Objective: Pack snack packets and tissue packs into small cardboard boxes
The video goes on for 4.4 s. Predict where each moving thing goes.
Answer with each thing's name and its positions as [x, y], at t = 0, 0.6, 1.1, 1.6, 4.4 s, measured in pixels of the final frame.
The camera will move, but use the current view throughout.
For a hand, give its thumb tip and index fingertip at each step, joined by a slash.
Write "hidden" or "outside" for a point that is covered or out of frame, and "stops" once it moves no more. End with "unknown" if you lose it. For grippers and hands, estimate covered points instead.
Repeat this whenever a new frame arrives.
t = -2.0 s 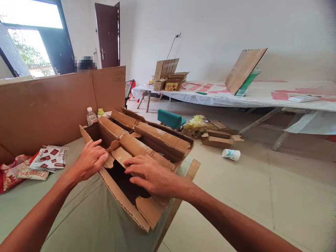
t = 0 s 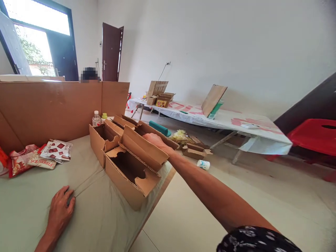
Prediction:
red snack packet: hidden hidden [150, 142] hidden [12, 190]
cardboard box with taped flap: [144, 148] [147, 156] [146, 159] [146, 153] [146, 153]
left hand: [73, 196]/[73, 192] [131, 154]/[139, 148] [137, 145]/[140, 149] [62, 183]/[61, 177] [40, 198]/[35, 197]
right hand: [139, 146]/[142, 144] [137, 153]/[138, 149] [152, 135]/[152, 138] unknown

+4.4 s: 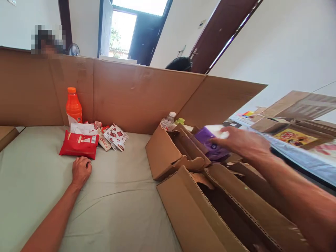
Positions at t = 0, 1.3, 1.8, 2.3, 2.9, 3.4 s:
purple tissue pack: [213, 141] [111, 149] stops
purple tissue pack: hidden hidden hidden [199, 134] [102, 120] [105, 126]
left hand: [92, 162]/[89, 159] [105, 175]/[109, 173] [107, 183]/[113, 174] [108, 185]/[113, 176] [111, 187]/[112, 177] [109, 177]/[112, 170]
right hand: [210, 139]/[216, 134] [189, 136]/[187, 138] unknown

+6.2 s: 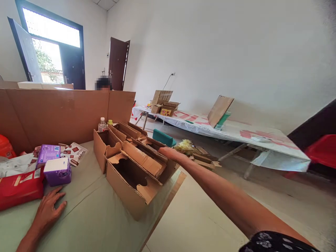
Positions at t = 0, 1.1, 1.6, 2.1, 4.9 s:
red snack packet with white sachets: hidden [160, 142] [95, 158] [25, 174] [25, 174]
left hand: [64, 201]/[65, 195] [65, 200]/[65, 194] [68, 207]/[67, 199] [69, 206]/[68, 199] unknown
right hand: [155, 156]/[156, 153] [169, 141]/[166, 143] unknown

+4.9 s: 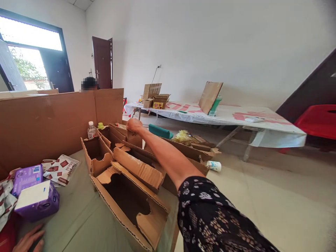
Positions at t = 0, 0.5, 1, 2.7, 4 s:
red and clear rice cracker bag: hidden [125, 122] [74, 145] [3, 196] [3, 196]
right hand: [126, 127]/[128, 125] [132, 114]/[131, 115] [79, 129]/[80, 128] [136, 135]/[132, 135] [182, 174]/[178, 169]

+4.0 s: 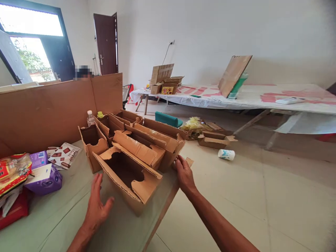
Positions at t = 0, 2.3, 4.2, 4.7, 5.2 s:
small cardboard box: [128, 175] [124, 192] outside outside outside
red and clear rice cracker bag: [13, 173] [13, 173] [6, 188] outside outside
left hand: [109, 193]/[100, 173] outside outside outside outside
right hand: [177, 158]/[175, 153] [90, 241]/[91, 230] [5, 174]/[12, 173] outside outside

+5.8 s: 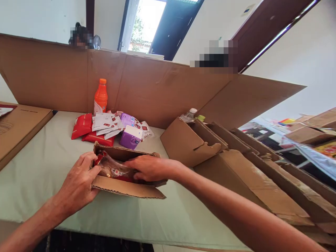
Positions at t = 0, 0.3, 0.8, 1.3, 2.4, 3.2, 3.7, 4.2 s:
small cardboard box: [126, 175] [123, 174] [125, 169] [126, 170] [125, 168] [124, 170] [88, 185] [43, 156]
red and clear rice cracker bag: [116, 169] [112, 167] [125, 163] [125, 163] [125, 163] hidden hidden hidden
left hand: [92, 180]/[101, 174] [91, 181]/[103, 164] [92, 177]/[103, 172] [96, 179]/[110, 166] [103, 168]/[105, 156] [104, 165]/[109, 161] [71, 215]/[80, 189] [34, 166]/[37, 154]
right hand: [136, 176]/[123, 172] [132, 170]/[120, 168] [139, 153]/[126, 142] [160, 170]/[152, 163] [147, 174]/[144, 179] [144, 187]/[137, 160] [115, 188]/[102, 167] [97, 169]/[94, 163]

